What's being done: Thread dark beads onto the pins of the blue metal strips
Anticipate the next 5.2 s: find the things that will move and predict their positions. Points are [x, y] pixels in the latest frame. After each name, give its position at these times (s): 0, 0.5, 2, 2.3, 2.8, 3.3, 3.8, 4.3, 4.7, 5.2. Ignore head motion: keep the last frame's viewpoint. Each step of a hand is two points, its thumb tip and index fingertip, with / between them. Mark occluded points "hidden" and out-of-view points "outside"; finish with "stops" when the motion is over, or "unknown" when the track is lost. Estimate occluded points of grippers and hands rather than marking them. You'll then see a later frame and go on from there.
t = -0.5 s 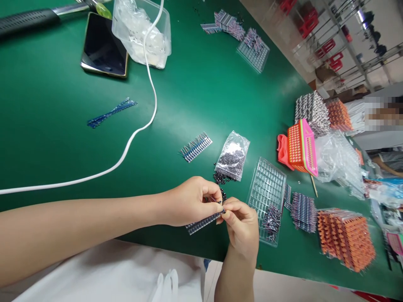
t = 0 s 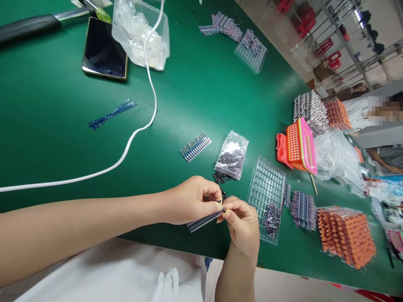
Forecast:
blue metal pin strip: [204, 221] [213, 216] [210, 195] stops
dark bead: hidden hidden hidden hidden hidden hidden hidden [211, 226] [211, 226] [217, 219]
left hand: [224, 209]/[217, 214] [228, 209]/[223, 214] [228, 183]/[220, 184] [229, 186]/[221, 185] stops
right hand: [223, 210]/[223, 209] [229, 214]/[227, 209] [256, 216]/[255, 208] [230, 208]/[225, 204] [230, 212]/[226, 208] [227, 211]/[221, 207] [228, 214]/[225, 217] [219, 236]/[213, 229] [221, 239]/[215, 226] [215, 238]/[210, 225]

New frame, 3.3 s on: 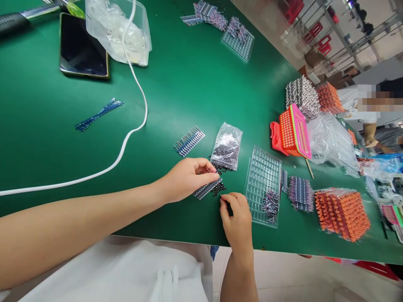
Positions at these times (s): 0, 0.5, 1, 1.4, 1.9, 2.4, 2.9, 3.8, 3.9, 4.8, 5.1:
blue metal pin strip: [207, 187] [207, 187] [207, 188] [206, 188] [207, 189] [207, 191] [218, 204] [224, 208] [224, 208] [221, 205] [222, 205]
dark bead: hidden hidden [211, 217] [211, 217] [216, 209] [221, 200] [226, 191] [233, 196] stops
left hand: [221, 176]/[215, 177] [221, 176]/[216, 177] [222, 175]/[215, 177] [221, 177]/[216, 178] [223, 177]/[216, 178] [223, 180]/[217, 180] [228, 198]/[221, 199] [229, 205]/[222, 206] [229, 205]/[223, 206] [222, 208]/[225, 211] [221, 208]/[227, 212]
right hand: [226, 201]/[220, 197] [227, 204]/[224, 207] [220, 225]/[213, 219] [222, 228]/[215, 215] [216, 227]/[210, 215] [214, 218]/[210, 218] [231, 198]/[228, 194] [233, 199]/[235, 199] stops

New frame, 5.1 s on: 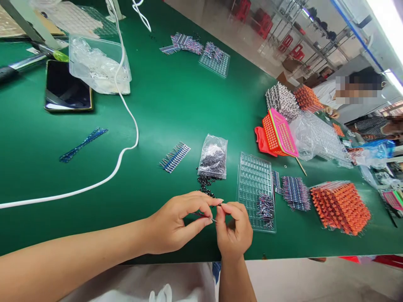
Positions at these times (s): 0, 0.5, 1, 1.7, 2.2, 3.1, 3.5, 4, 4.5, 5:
left hand: [207, 219]/[212, 222] [206, 220]/[214, 223] [208, 220]/[213, 225] [208, 217]/[211, 220] [208, 219]/[210, 225] [208, 215]/[208, 219] [206, 215]/[209, 218] [208, 214]/[208, 218] [210, 212]/[208, 215] [212, 208]/[206, 210]

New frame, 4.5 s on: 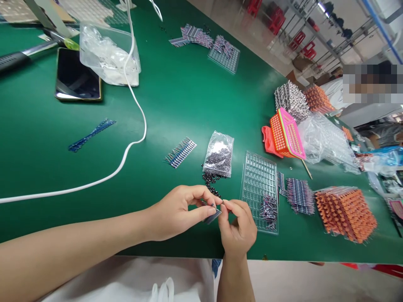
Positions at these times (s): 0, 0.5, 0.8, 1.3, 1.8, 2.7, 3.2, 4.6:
blue metal pin strip: [212, 216] [209, 216] [209, 215] [208, 215] [209, 213] [202, 223] [200, 223] [199, 226]
dark bead: [222, 201] [223, 203] [224, 205] [222, 206] [221, 206] [221, 209] stops
right hand: [224, 207]/[223, 204] [224, 208]/[224, 205] [225, 210]/[225, 209] [224, 211]/[223, 209] [223, 211]/[222, 209] [222, 210]/[220, 211] stops

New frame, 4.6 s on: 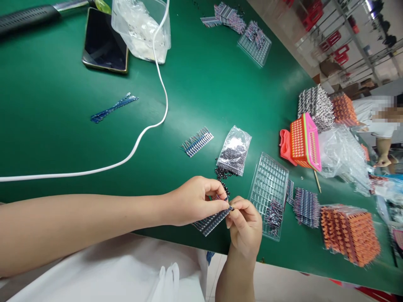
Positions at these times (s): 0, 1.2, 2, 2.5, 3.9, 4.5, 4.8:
blue metal pin strip: [210, 221] [208, 224] [209, 223] [211, 222] [217, 213] [217, 216] [212, 219]
dark bead: [231, 209] [226, 215] [225, 215] [226, 215] [228, 204] [231, 210] [229, 210]
left hand: [229, 207]/[223, 208] [224, 212]/[218, 217] [224, 212]/[216, 217] [224, 212]/[216, 218] [232, 204]/[224, 205] [228, 208]/[224, 210] [230, 209]/[220, 211]
right hand: [233, 209]/[232, 211] [224, 216]/[224, 213] [224, 215]/[223, 213] [223, 214]/[223, 213] [231, 207]/[228, 206] [235, 211]/[230, 209] [233, 211]/[227, 210]

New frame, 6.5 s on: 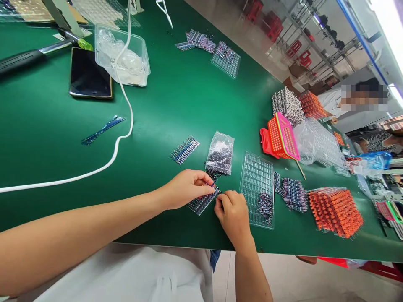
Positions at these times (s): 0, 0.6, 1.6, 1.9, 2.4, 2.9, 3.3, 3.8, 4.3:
blue metal pin strip: [203, 201] [211, 203] [216, 209] [216, 209] [215, 208] [217, 208] [213, 206] stops
left hand: [217, 191]/[213, 189] [217, 206]/[220, 209] [222, 203]/[217, 203] [224, 203]/[217, 203] [225, 202]/[217, 201] [221, 204]/[217, 204] [223, 199]/[214, 197] [222, 199]/[218, 199] [221, 200]/[218, 199]
right hand: [220, 199]/[217, 202] [227, 201]/[226, 199] [226, 203]/[227, 200] [228, 204]/[227, 203] [227, 204]/[228, 200] [226, 203]/[229, 198] [225, 202]/[226, 198] [226, 206]/[224, 203] [225, 206]/[224, 203]

